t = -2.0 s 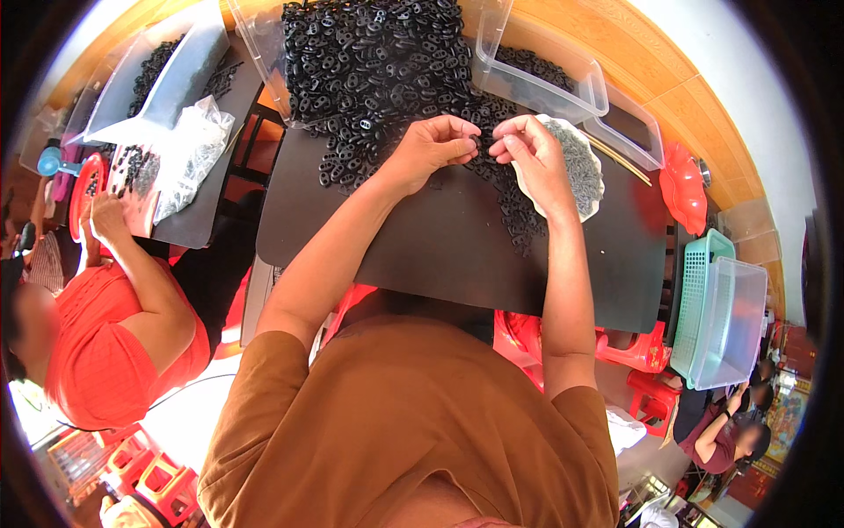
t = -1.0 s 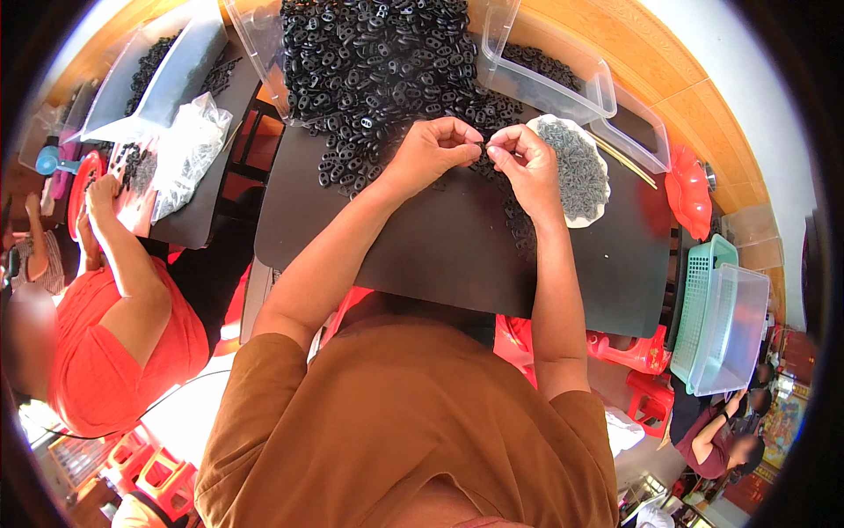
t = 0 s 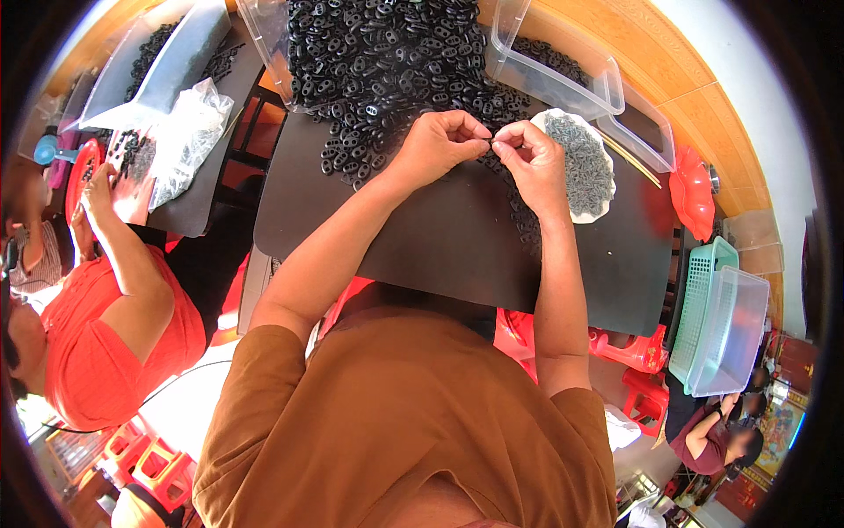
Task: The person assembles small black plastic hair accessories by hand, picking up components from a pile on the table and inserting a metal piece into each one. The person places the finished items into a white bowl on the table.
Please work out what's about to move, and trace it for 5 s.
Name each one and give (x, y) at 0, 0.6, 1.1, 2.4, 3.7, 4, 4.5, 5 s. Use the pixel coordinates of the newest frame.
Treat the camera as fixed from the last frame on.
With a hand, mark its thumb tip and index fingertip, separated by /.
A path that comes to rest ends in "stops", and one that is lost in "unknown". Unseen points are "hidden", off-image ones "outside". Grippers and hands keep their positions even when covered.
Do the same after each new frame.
small black plastic insert: (489, 140) (490, 142) (490, 141) (487, 131) (516, 128) (516, 128) (490, 133) (491, 134)
left hand: (485, 146)/(484, 139) (482, 147)/(481, 141) (482, 147)/(481, 144) (482, 135)/(482, 129) (463, 136)/(464, 129) (471, 145)/(476, 133) (470, 125)/(479, 114) (476, 131)/(481, 121)
right hand: (495, 144)/(498, 140) (496, 147)/(495, 139) (496, 144)/(500, 150) (489, 135)/(491, 127) (524, 125)/(521, 123) (523, 127)/(521, 125) (496, 136)/(495, 132) (491, 142)/(495, 129)

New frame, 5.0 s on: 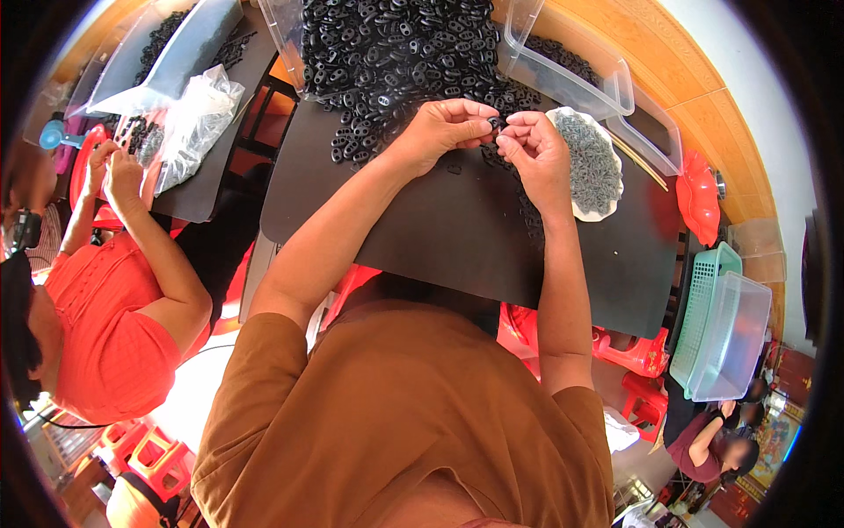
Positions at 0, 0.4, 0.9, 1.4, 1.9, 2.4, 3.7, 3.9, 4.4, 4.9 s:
black oval plastic shell: (494, 123) (496, 130) (492, 135) (485, 126) (478, 117) (488, 131) (492, 116) stops
left hand: (487, 125)/(492, 116) (488, 134)/(492, 125) (483, 140)/(488, 131) (479, 124)/(485, 116) (469, 110)/(477, 105) (487, 120)/(492, 129) (478, 113)/(483, 106) stops

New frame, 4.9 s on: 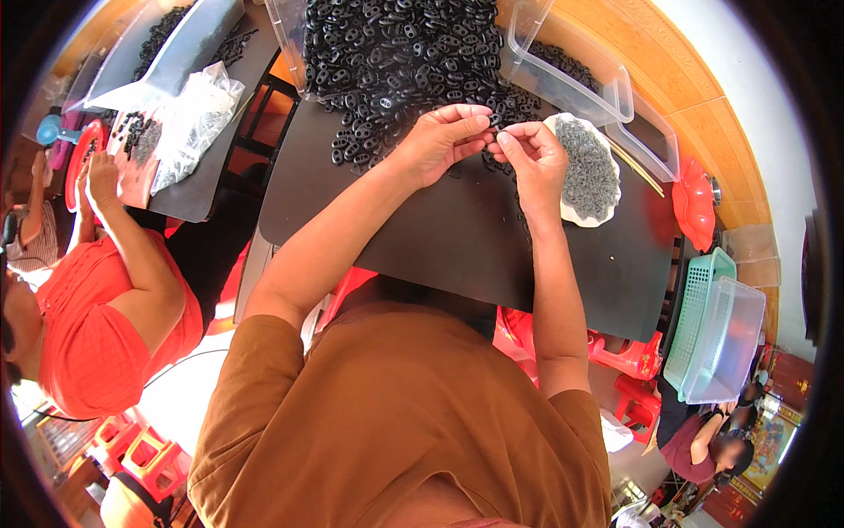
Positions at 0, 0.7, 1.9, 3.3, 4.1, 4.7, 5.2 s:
black oval plastic shell: (493, 121) (492, 122) (494, 122) (486, 132) (475, 164) stops
left hand: (481, 117)/(484, 113) (478, 120)/(485, 115) (479, 120)/(485, 113) (479, 135)/(481, 126) (469, 164)/(474, 157) (466, 166)/(470, 159) (466, 165)/(467, 159)

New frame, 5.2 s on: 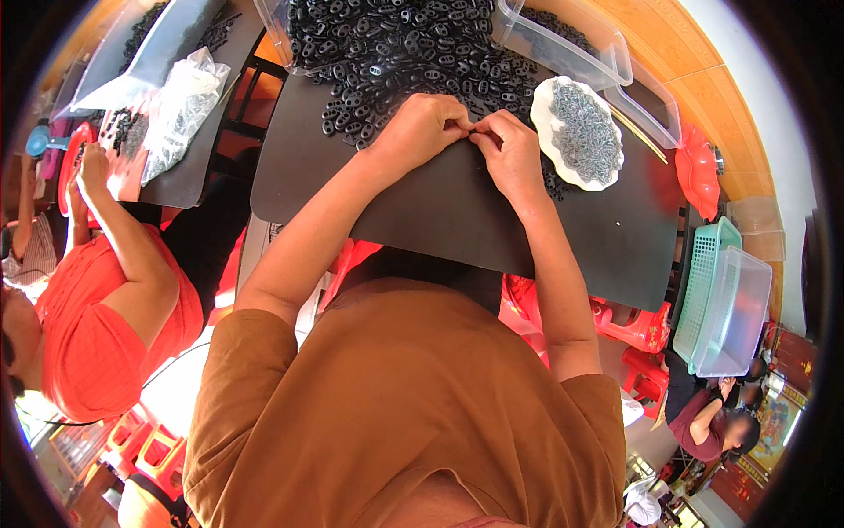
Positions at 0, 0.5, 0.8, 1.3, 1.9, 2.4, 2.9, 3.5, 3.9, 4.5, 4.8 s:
black oval plastic shell: (471, 131) (496, 111) (592, 21) hidden hidden hidden hidden hidden hidden hidden hidden
small black plastic insert: hidden hidden hidden (487, 135) (483, 98) (482, 93) (484, 93) (485, 93) (483, 92) (487, 97) (488, 100)
tiny metal spring: hidden hidden hidden hidden hidden hidden hidden hidden hidden (562, 110) (498, 100)
left hand: (462, 130)/(463, 125) (459, 106)/(463, 99) (459, 113)/(462, 107) (480, 132)/(488, 125) (477, 96)/(480, 96) (477, 92)/(482, 86) (480, 94)/(484, 86) (479, 95)/(484, 89) (478, 94)/(482, 88) (483, 102)/(486, 93) (482, 108)/(485, 95)
right hand: (474, 137)/(479, 130) (501, 115)/(506, 114) (604, 27)/(620, 15) (557, 122)/(557, 115) (557, 119)/(560, 118) (563, 118)/(563, 115) (557, 121)/(563, 120) (577, 107)/(564, 100) (564, 112)/(564, 106) (565, 108)/(566, 104) (502, 106)/(498, 93)

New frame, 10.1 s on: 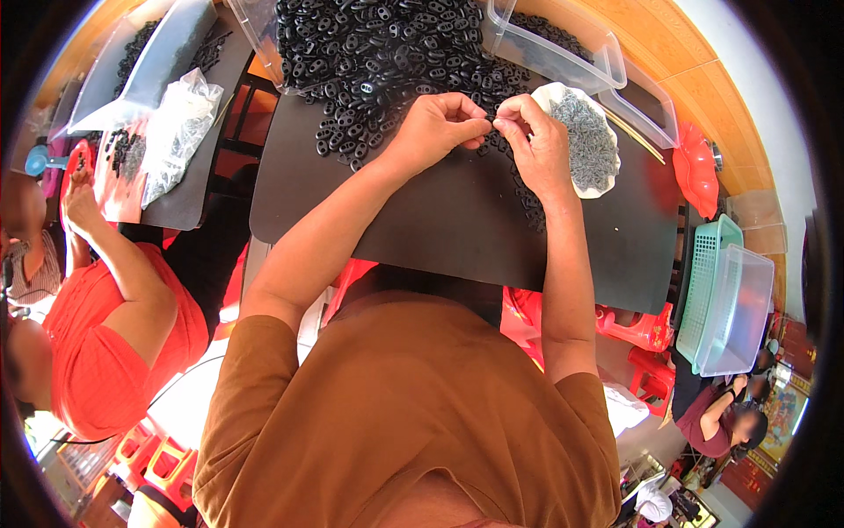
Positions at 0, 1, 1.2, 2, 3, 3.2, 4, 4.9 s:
small black plastic insert: (491, 121) (490, 123) (492, 118) (492, 119) (493, 113) (494, 114) (483, 117) (469, 123)
black oval plastic shell: hidden hidden hidden hidden hidden hidden (417, 123) (461, 112)
left hand: (486, 125)/(484, 124) (488, 127)/(482, 125) (488, 121)/(481, 120) (484, 118)/(485, 116) (398, 98)/(399, 87) (415, 106)/(417, 96) (410, 122)/(412, 116) (451, 111)/(457, 104)
right hand: (499, 119)/(503, 116) (498, 115)/(504, 124) (498, 114)/(503, 116) (498, 116)/(498, 116) (498, 112)/(499, 114) (499, 113)/(500, 113) (490, 117)/(490, 114) (471, 128)/(475, 118)

